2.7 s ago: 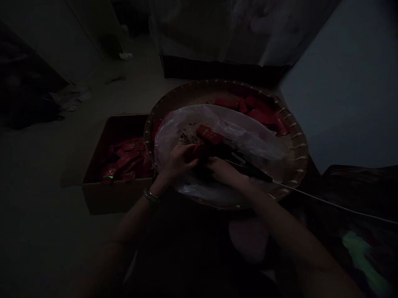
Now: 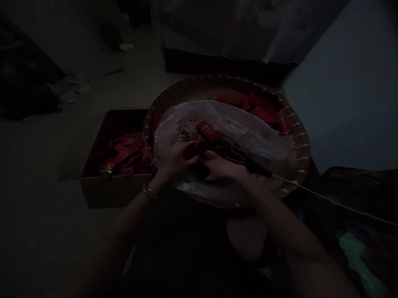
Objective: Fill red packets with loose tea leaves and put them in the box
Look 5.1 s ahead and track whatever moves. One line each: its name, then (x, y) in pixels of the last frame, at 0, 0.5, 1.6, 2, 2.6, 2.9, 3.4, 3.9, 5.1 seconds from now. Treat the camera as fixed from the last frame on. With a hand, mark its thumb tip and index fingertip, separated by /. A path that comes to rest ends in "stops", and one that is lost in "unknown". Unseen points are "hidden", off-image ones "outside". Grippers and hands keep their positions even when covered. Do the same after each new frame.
small red packet: (196, 147) (197, 147) (198, 149) (199, 150) (200, 152) (205, 155) stops
handful of dark tea leaves: hidden hidden (223, 154) (228, 156) (231, 159) (231, 162) (233, 163) (232, 159) (234, 161)
left hand: (196, 156)/(197, 142) (197, 157)/(198, 143) (198, 158)/(198, 144) (198, 159)/(199, 146) (200, 162)/(201, 148) (203, 165)/(206, 151) stops
right hand: (206, 175)/(194, 162) (212, 168)/(205, 162) (229, 149)/(219, 148) (236, 149)/(225, 146) (238, 153)/(229, 148) (239, 167)/(225, 152) (241, 172)/(226, 152) (234, 166)/(230, 151) (240, 153)/(234, 146)

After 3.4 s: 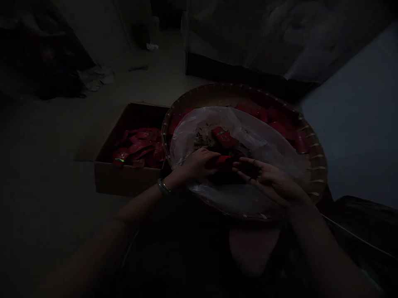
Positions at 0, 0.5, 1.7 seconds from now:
right hand: (257, 181)/(244, 160) (249, 175)/(247, 159) (256, 163)/(252, 155)

